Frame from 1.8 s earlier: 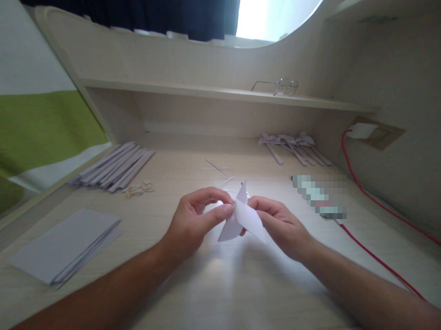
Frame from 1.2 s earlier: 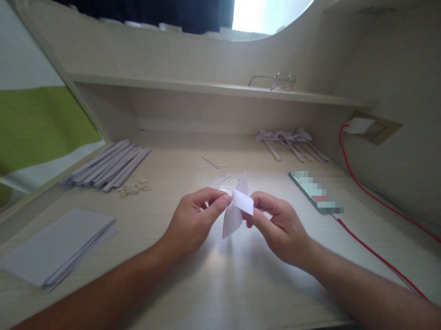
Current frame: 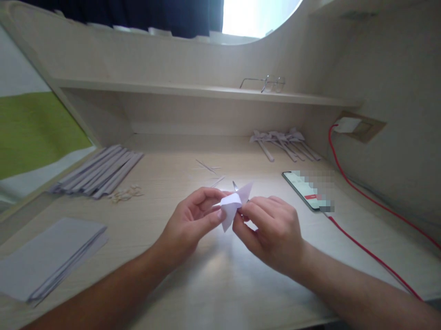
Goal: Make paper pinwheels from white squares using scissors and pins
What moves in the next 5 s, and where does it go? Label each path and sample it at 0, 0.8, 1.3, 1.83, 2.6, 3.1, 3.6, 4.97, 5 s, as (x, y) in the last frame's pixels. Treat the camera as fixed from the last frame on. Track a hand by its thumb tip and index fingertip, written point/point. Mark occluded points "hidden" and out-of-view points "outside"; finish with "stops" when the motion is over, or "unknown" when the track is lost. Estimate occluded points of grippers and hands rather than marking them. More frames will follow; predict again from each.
left hand: (229, 213)/(227, 199) (229, 210)/(227, 204) (232, 222)/(230, 207) (232, 226)/(230, 212) (232, 222)/(234, 210) (233, 221)/(233, 207) (232, 219)/(232, 205) (223, 202)/(223, 205) (222, 201)/(223, 205)
right hand: (237, 214)/(245, 228) (235, 216)/(239, 224) (236, 216)/(239, 227) (239, 211)/(243, 223) (239, 212)/(237, 221) (237, 215)/(240, 224) (237, 214)/(240, 225) (236, 208)/(237, 221) (235, 208)/(237, 221)

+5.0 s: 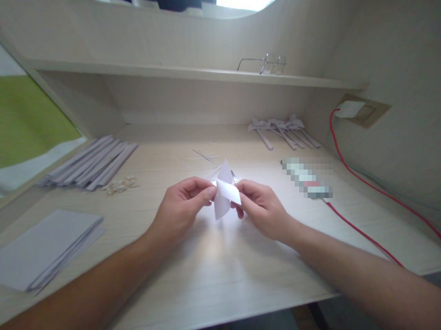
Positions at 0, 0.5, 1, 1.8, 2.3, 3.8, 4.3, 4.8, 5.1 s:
white paper pinwheel head: (225, 191) (223, 193) (222, 193) (225, 194) (224, 194) (222, 202) (223, 201) (226, 196) (226, 197)
left hand: (219, 189)/(220, 193) (219, 189)/(220, 192) (218, 192)/(218, 193) (218, 196)/(219, 196) (216, 196)/(219, 197) (220, 202)/(217, 207) (219, 200)/(217, 205) stops
right hand: (233, 195)/(235, 208) (226, 197)/(229, 207) (225, 199)/(228, 208) (222, 201)/(229, 209) (225, 198)/(231, 209) (227, 208)/(233, 216) (231, 204)/(234, 211) (230, 201)/(231, 213) (228, 198)/(228, 209)

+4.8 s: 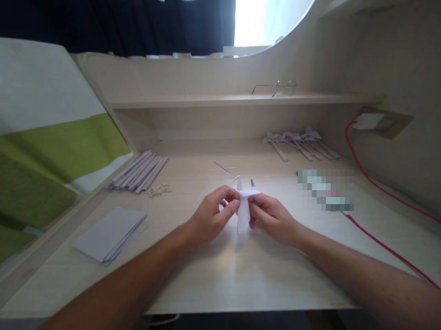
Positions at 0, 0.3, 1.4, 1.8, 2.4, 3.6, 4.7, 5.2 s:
white paper pinwheel head: (243, 202) (243, 202) (251, 188) (249, 191) (258, 179) (260, 179) (238, 157) (229, 149)
rolled white paper stick: hidden hidden hidden hidden (218, 185) (230, 196) (218, 195) (227, 199)
left hand: (237, 203)/(236, 207) (237, 202)/(237, 206) (163, 162)/(158, 156) unknown
right hand: (246, 207)/(247, 216) (245, 203)/(244, 213) (252, 187)/(249, 193) (252, 189)/(249, 195) (261, 177)/(258, 182) (261, 179)/(262, 188) (258, 182)/(262, 194) (223, 227)/(222, 228)

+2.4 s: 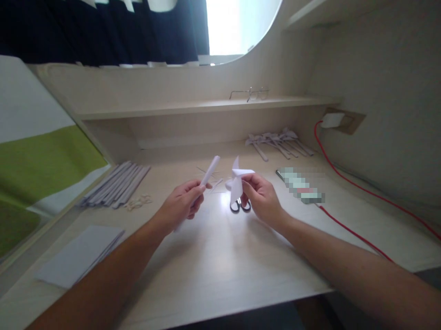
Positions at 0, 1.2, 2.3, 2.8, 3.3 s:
white paper pinwheel head: (237, 181) (238, 181) (214, 162) (205, 154) (197, 153)
rolled white paper stick: (198, 191) (211, 201) (196, 201) (207, 204) (207, 198)
left hand: (207, 187)/(211, 190) (218, 201)/(220, 210) (206, 190)/(204, 198) (207, 185)/(213, 189) (214, 194)/(215, 196)
right hand: (239, 179)/(238, 183) (239, 181)/(241, 189) (235, 184)/(241, 196) (205, 233)/(205, 234) (208, 227)/(219, 238)

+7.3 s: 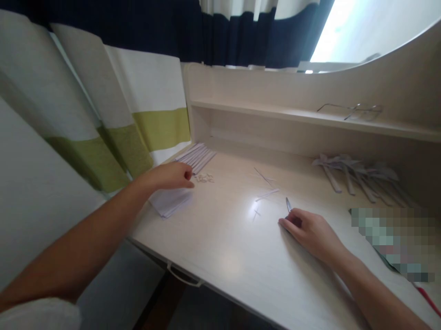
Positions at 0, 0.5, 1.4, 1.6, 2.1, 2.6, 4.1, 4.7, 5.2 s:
white paper square: (170, 200) (170, 200) (177, 197) (163, 193) (262, 203) (255, 221) (275, 271) (273, 276) (272, 278)
left hand: (193, 184)/(188, 181) (161, 212)/(165, 207) (163, 205)/(163, 207) (167, 186)/(167, 187) (249, 203)/(249, 201) (250, 221)/(256, 222) (246, 259)/(259, 266) stops
right hand: (282, 219)/(289, 228) (280, 219)/(286, 226) (279, 218)/(285, 225) (283, 216)/(288, 222) (290, 226)/(293, 193) (290, 236)/(289, 236) (280, 244)/(282, 252) (279, 244)/(283, 251) (274, 242)/(280, 249)

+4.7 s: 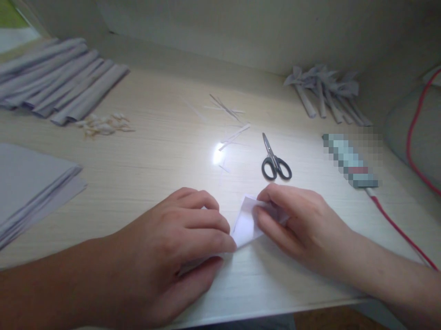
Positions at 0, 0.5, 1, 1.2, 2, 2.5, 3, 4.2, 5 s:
left hand: (218, 258)/(242, 265) (218, 257)/(238, 264) (220, 258)/(237, 265) (219, 260)/(236, 267) (216, 265)/(235, 274) (218, 270)/(235, 279) (220, 277)/(237, 281) (225, 275)/(241, 279) (238, 257)/(248, 246)
right hand: (261, 211)/(267, 219) (254, 209)/(263, 215) (252, 209)/(264, 219) (252, 208)/(265, 219) (253, 209)/(264, 217) (252, 209)/(262, 218) (253, 205)/(251, 199) (253, 207)/(248, 206) (252, 202)/(247, 200)

